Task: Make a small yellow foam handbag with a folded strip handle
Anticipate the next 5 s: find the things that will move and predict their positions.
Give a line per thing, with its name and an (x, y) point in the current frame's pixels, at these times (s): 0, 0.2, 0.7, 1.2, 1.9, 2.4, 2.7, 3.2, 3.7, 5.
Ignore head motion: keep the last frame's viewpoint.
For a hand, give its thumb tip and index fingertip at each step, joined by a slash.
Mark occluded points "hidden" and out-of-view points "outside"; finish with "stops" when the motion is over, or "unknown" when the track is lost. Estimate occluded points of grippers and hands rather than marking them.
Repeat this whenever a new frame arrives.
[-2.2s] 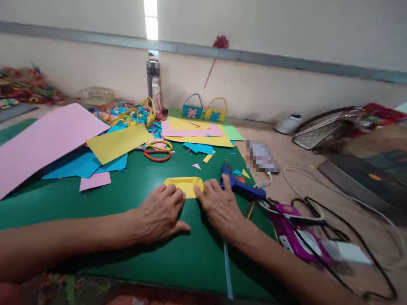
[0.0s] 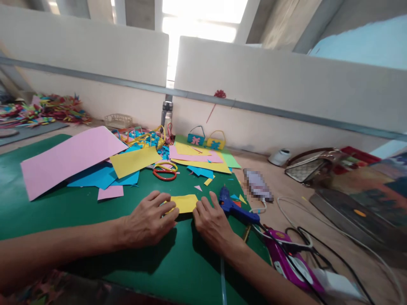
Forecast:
yellow foam handbag body: (181, 204) (193, 199) (195, 195) (194, 204) (199, 213) (196, 218) (195, 219) (184, 200) (185, 203) (193, 203)
left hand: (175, 219)/(178, 213) (185, 206)/(186, 201) (191, 191)/(184, 199) (188, 190)/(188, 203) (186, 188)/(190, 183) (185, 191)/(184, 196) (186, 197)/(185, 196) (177, 183)/(172, 181) (181, 186)/(177, 187) (181, 204)/(180, 205)
right hand: (198, 209)/(199, 214) (201, 201)/(201, 204) (212, 180)/(214, 163) (196, 192)/(189, 189) (191, 198)/(184, 196) (195, 194)/(184, 198) (197, 192)/(186, 196) (207, 196)/(196, 182) (196, 202)/(189, 200) (204, 194)/(200, 206)

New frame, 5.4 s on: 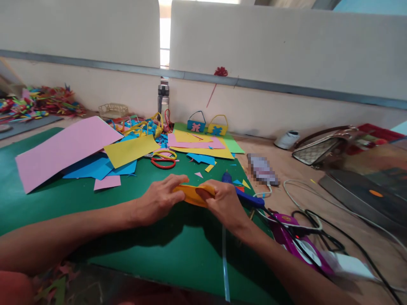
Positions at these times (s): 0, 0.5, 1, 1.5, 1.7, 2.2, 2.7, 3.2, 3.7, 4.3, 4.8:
yellow foam handbag body: (194, 195) (194, 190) (191, 187) (199, 187) (196, 187) (198, 193) (201, 188) (195, 192) (195, 196) (190, 198) (199, 187)
left hand: (176, 195)/(181, 202) (176, 190)/(180, 191) (182, 192)/(182, 195) (179, 179)/(184, 165) (179, 187)/(195, 178) (188, 215)/(197, 179) (189, 199)/(196, 177) (189, 204)/(200, 179) (196, 209)/(200, 184) (198, 214)/(199, 180) (185, 195)/(192, 179)
right hand: (201, 189)/(199, 197) (203, 184)/(201, 192) (192, 197)/(186, 194) (199, 190)/(195, 191) (197, 193)/(194, 192) (189, 199)/(177, 199) (193, 192)/(183, 189) (190, 195)/(179, 192) (187, 198)/(178, 194) (183, 196)/(168, 199) (185, 197)/(181, 193)

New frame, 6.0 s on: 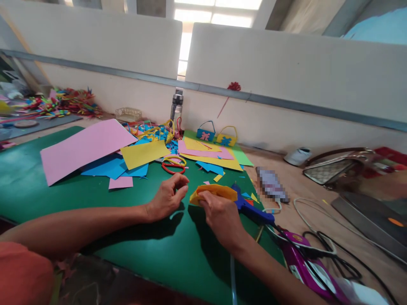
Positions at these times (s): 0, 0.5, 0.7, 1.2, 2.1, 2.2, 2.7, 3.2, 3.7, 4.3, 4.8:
yellow foam handbag body: (212, 195) (203, 191) (202, 192) (195, 185) (192, 191) (193, 190) (195, 196) (190, 196) (190, 199) (191, 199) (189, 194)
left hand: (188, 187)/(190, 186) (187, 196)/(196, 195) (181, 192)/(192, 191) (193, 195)/(194, 194) (195, 194)/(183, 209) (195, 193)/(183, 208) (202, 196)/(201, 203) (202, 201)/(196, 203) (203, 207)/(198, 205) (204, 205)/(200, 206) (201, 203)/(199, 199)
right hand: (205, 197)/(198, 201) (205, 199)/(197, 198) (214, 197)/(205, 193) (203, 206)/(209, 188) (207, 202)/(201, 193) (206, 203)/(201, 193) (204, 204)/(198, 192) (203, 200)/(194, 194) stops

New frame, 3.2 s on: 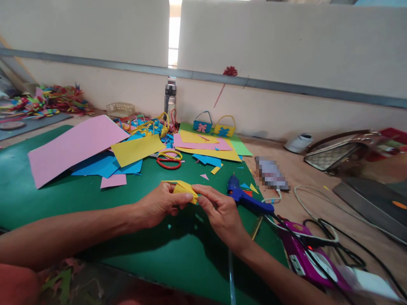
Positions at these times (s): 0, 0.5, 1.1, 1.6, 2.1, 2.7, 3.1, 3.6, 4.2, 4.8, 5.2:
yellow foam handbag body: (184, 191) (184, 194) (185, 195) (182, 189) (181, 190) (181, 191) (181, 191) (181, 191) (193, 184) (191, 188) (196, 192)
left hand: (196, 195)/(191, 198) (197, 202)/(193, 200) (198, 200)/(195, 202) (195, 198)/(194, 194) (195, 204)/(195, 195) (197, 205)/(199, 191) (198, 204)/(199, 192) (196, 205)/(198, 193) (187, 184)/(196, 184) (187, 190)/(198, 186) (183, 177)/(194, 192)
right hand: (197, 195)/(189, 189) (197, 194)/(189, 189) (197, 194)/(189, 189) (198, 195)/(191, 190) (195, 197)/(187, 195) (196, 196)/(189, 195) (195, 197)/(190, 196) (196, 197)/(190, 196) (214, 180)/(203, 177) (207, 187)/(202, 180) (194, 201)/(197, 180)

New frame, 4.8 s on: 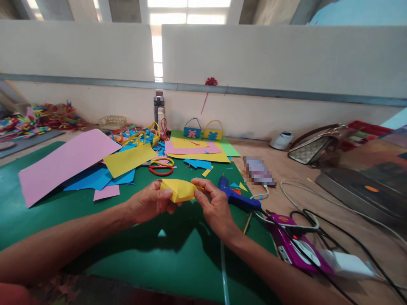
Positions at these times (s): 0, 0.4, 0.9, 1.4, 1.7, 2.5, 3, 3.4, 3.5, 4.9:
yellow foam handbag body: (179, 190) (183, 193) (181, 192) (177, 195) (176, 194) (178, 197) (178, 191) (169, 189) (172, 197) (175, 196)
left hand: (173, 191)/(185, 188) (169, 179)/(181, 193) (168, 184)/(168, 177) (169, 186)/(168, 179) (168, 185)/(167, 179) (174, 206)/(175, 189) (173, 200)/(173, 182) (158, 200)/(161, 173) (159, 205)/(164, 181) (171, 210)/(173, 204)
right hand: (194, 188)/(190, 182) (183, 202)/(185, 182) (188, 202)/(185, 188) (179, 206)/(180, 191) (181, 204)/(180, 195) (182, 204)/(180, 196) (177, 211)/(183, 185) (193, 186)/(192, 176) (193, 186)/(191, 176) (175, 205)/(174, 207)

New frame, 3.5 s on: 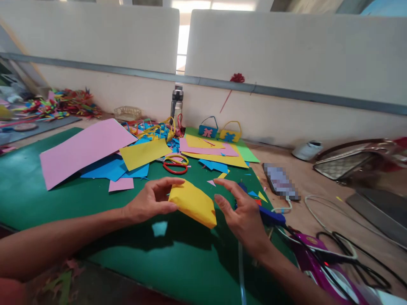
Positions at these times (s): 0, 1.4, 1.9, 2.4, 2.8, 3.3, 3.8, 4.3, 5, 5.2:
yellow foam handbag body: (193, 202) (193, 200) (189, 182) (196, 185) (194, 192) (192, 193) (192, 195) (197, 199) (195, 204) (194, 207)
left hand: (178, 209)/(183, 183) (188, 215)/(190, 209) (174, 189)/(171, 181) (176, 194)/(178, 183) (176, 196)/(182, 184) (177, 196)/(181, 188) (179, 197)/(181, 187) (183, 198)/(185, 190) (180, 185)/(180, 200) (179, 184)/(177, 207)
right hand: (215, 193)/(213, 181) (193, 211)/(192, 212) (223, 187)/(220, 187) (213, 199)/(217, 181) (213, 201)/(207, 189) (210, 203)/(205, 194) (205, 208)/(205, 197) (206, 206)/(204, 192) (214, 204)/(208, 186) (215, 202)/(204, 190)

